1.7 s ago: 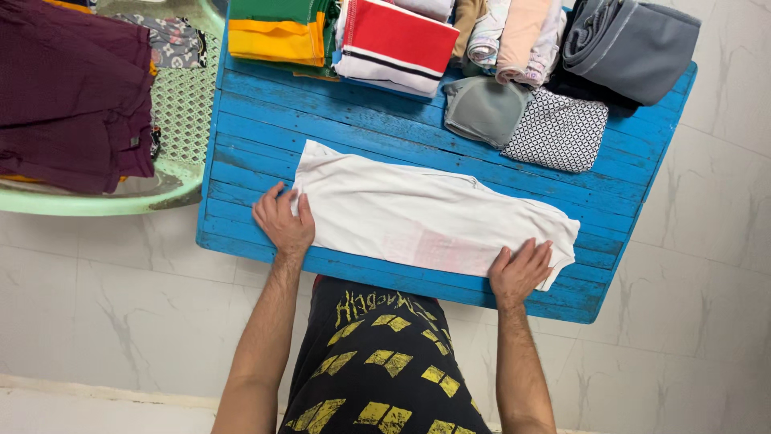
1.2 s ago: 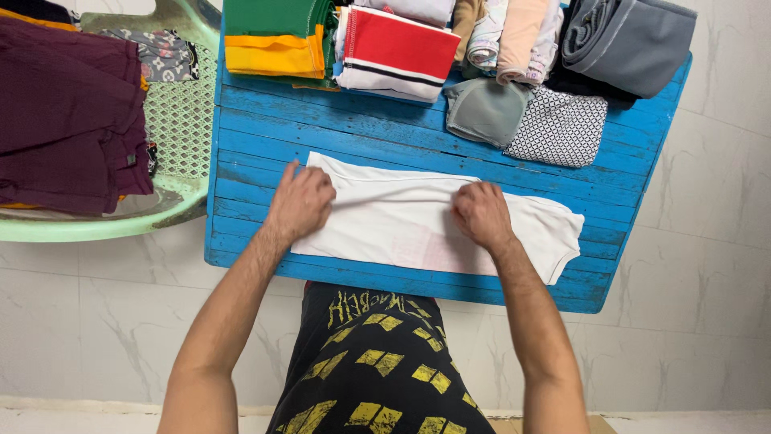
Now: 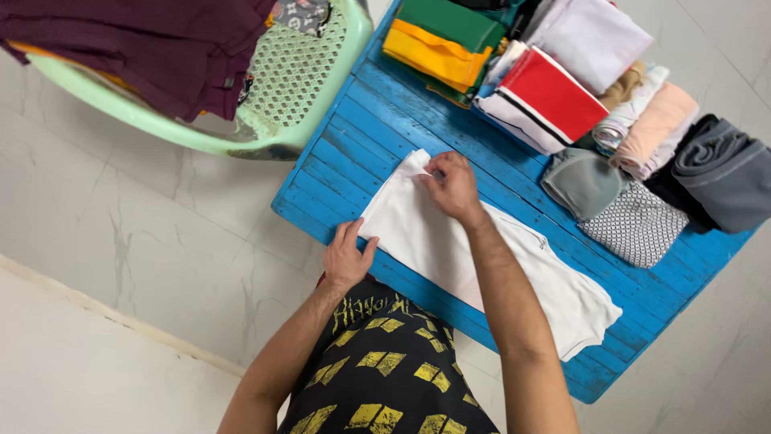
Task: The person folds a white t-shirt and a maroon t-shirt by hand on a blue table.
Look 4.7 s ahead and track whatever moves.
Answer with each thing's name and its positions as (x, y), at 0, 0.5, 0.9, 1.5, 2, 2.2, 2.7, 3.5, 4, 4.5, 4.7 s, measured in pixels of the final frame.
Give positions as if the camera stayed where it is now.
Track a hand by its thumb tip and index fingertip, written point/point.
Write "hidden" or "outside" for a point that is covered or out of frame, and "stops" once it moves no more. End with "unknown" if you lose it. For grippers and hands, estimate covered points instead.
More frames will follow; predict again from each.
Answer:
white t-shirt with pink print: (464, 251) (459, 245) (488, 251) (487, 269) (494, 262) (467, 247) (436, 235) (448, 254) (450, 232) (456, 245) (453, 245)
left hand: (375, 240)/(361, 219) (359, 234)/(354, 230) (442, 259)/(451, 238) (481, 300)/(498, 264) (474, 258)/(484, 261) (401, 209)/(437, 218) (397, 229)/(392, 210) (408, 217)/(401, 199) (454, 286)/(450, 236) (450, 320)/(464, 273) (425, 331)/(448, 285)
right hand: (422, 177)/(428, 169) (437, 148)/(442, 135) (469, 279)/(482, 271) (565, 332)/(559, 337) (555, 311)/(571, 313) (434, 297)/(447, 287) (455, 309)/(465, 300) (445, 344)/(450, 340) (481, 302)/(482, 297) (490, 273)/(501, 269) (495, 254)/(498, 258)

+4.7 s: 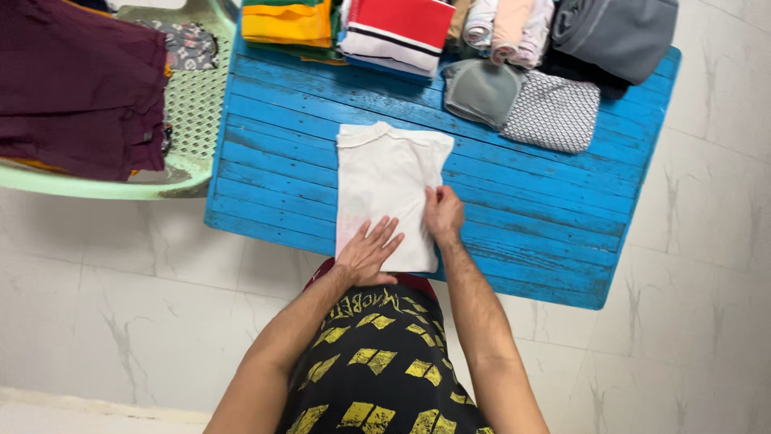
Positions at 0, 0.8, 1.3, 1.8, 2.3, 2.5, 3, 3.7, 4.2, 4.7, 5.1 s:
white t-shirt with pink print: (388, 195) (383, 190) (383, 176) (378, 185) (374, 190) (375, 187) (366, 186) (366, 183) (359, 180) (362, 187) (388, 201)
left hand: (394, 283)/(399, 233) (344, 183)/(339, 168) (339, 192)/(327, 192) (324, 204)/(319, 210) (330, 183)/(314, 180) (329, 167)/(322, 176) (327, 162)/(319, 171) (394, 203)/(389, 171) (393, 206)/(380, 162) (332, 179)/(302, 171) (353, 188)/(351, 183)
right hand: (427, 187)/(435, 191) (438, 204)/(435, 203) (422, 214)/(430, 211) (422, 224)/(425, 224) (428, 183)/(429, 183) (427, 169)/(428, 173) (409, 151)/(417, 160) (411, 207)/(417, 214) (412, 150)/(418, 160) (378, 183)/(410, 183) (415, 205)/(411, 192)

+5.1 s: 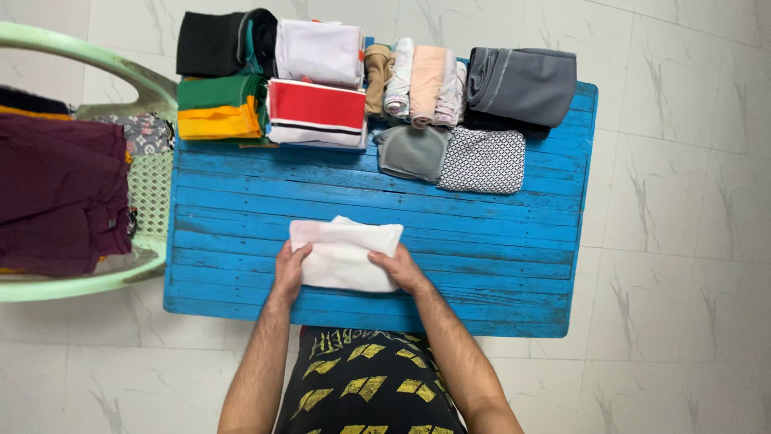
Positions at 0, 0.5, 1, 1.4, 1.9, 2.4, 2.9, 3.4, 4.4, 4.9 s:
white t-shirt with pink print: (346, 254) (461, 267) (522, 164) (511, 167) (685, 191) stops
maroon t-shirt: (58, 193) (58, 193) (58, 193) (58, 193) (58, 193) (58, 193) (129, 123) (147, 166) (266, 384) (386, 403)
left hand: (312, 245)/(312, 239) (418, 258)/(392, 241) (473, 162)/(447, 136) (486, 202)/(480, 164) (391, 262)/(386, 231) (198, 354)/(174, 346) (71, 410)/(63, 408) (78, 321)/(90, 311) outside outside
right hand: (372, 256)/(370, 242) (476, 259)/(472, 252) (535, 162)/(537, 155) (487, 191)/(499, 165) (467, 189)/(495, 165) (203, 284)/(188, 265) (64, 251)/(62, 224) (86, 247)/(98, 243) outside outside

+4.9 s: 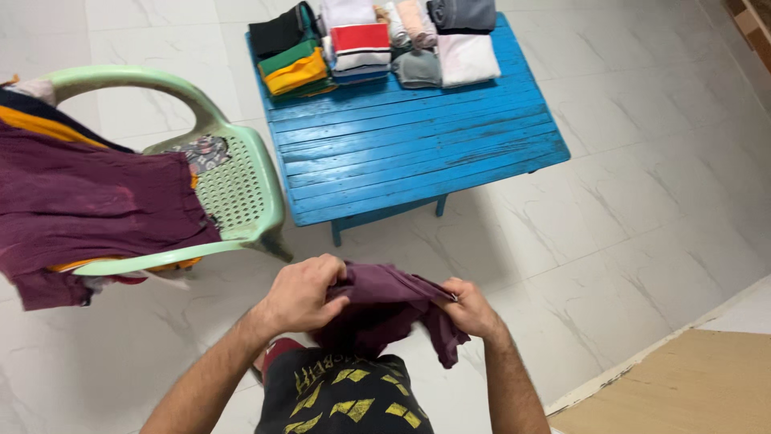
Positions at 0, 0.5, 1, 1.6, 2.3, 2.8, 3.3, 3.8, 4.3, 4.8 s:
maroon t-shirt: (385, 307) (460, 258) (440, 202) (443, 177) (476, 172) (482, 187) (439, 143) (431, 174) (424, 177) (422, 183)
left hand: (345, 303)/(342, 274) (441, 257)/(434, 248) (413, 241)/(421, 233) (472, 171)/(475, 151) (439, 170)/(427, 153) (419, 203)/(411, 192) (410, 125)/(395, 104) (414, 192)/(399, 174) (403, 191)/(390, 177) (374, 216)/(371, 222)
right hand: (434, 297)/(429, 296) (492, 254)/(474, 244) (504, 188)/(494, 178) (475, 173)/(480, 166) (520, 154)/(513, 149) (552, 165)/(553, 164) (481, 109)/(486, 105) (497, 177)/(516, 171) (503, 173)/(511, 182) (492, 194)/(493, 202)

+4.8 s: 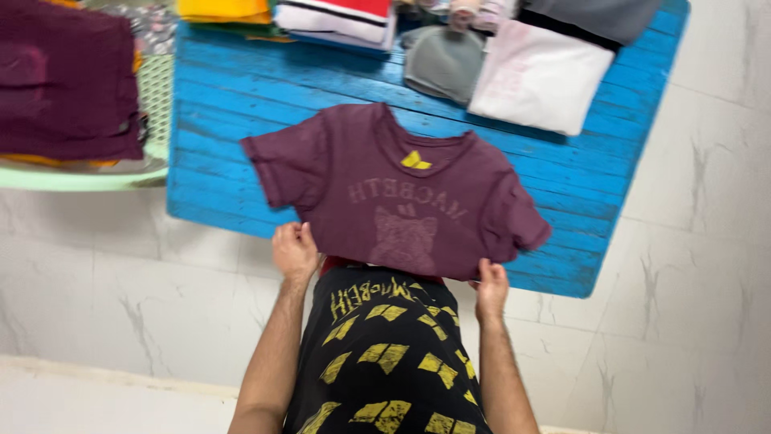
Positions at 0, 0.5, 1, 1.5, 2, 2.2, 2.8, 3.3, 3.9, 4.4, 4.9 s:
maroon t-shirt: (404, 199) (393, 202) (405, 209) (402, 209) (398, 205) (405, 197) (393, 187) (400, 185) (395, 183) (400, 188) (406, 195)
left hand: (305, 224)/(299, 228) (289, 217)/(287, 223) (413, 234)/(403, 200) (413, 235)/(404, 195) (365, 194)/(345, 157) (370, 174)/(350, 134) (274, 179)/(243, 185) (351, 210)/(343, 201) (298, 204)/(298, 195) (363, 186)/(362, 162) (370, 197)/(356, 141)
right hand: (488, 257)/(484, 266) (487, 262)/(479, 256) (486, 266)/(480, 267) (523, 264)/(530, 269) (464, 203)/(494, 185) (470, 179)/(498, 157) (416, 186)/(442, 158) (416, 182)/(441, 155) (366, 163)/(379, 160) (369, 173)/(380, 161) (514, 241)/(506, 264)

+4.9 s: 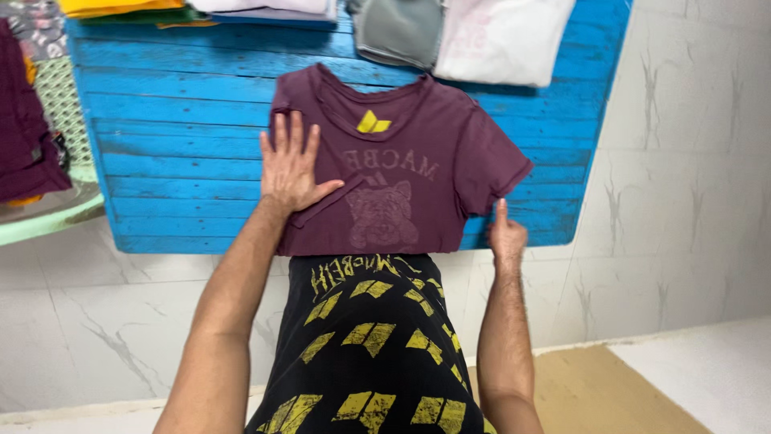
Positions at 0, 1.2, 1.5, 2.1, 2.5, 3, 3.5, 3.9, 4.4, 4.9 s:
maroon t-shirt: (379, 175) (360, 182) (365, 180) (361, 181) (362, 183) (358, 179) (350, 186) (335, 192) (400, 180) (431, 149)
left hand: (342, 185)/(314, 125) (453, 143)/(432, 118) (431, 119)/(417, 119) (405, 145)/(393, 111) (405, 151)/(397, 117) (428, 211)/(450, 182) (398, 132)/(399, 127) (346, 90)/(343, 86) (299, 79)/(292, 73) (346, 132)/(342, 96)
right hand: (498, 203)/(493, 227) (437, 225)/(453, 211) (450, 223)/(453, 214) (418, 226)/(416, 219) (430, 232)/(439, 220) (443, 236)/(451, 238) (420, 257)/(437, 241) (421, 279)/(423, 260) (559, 188)/(562, 181) (536, 139)/(561, 117)

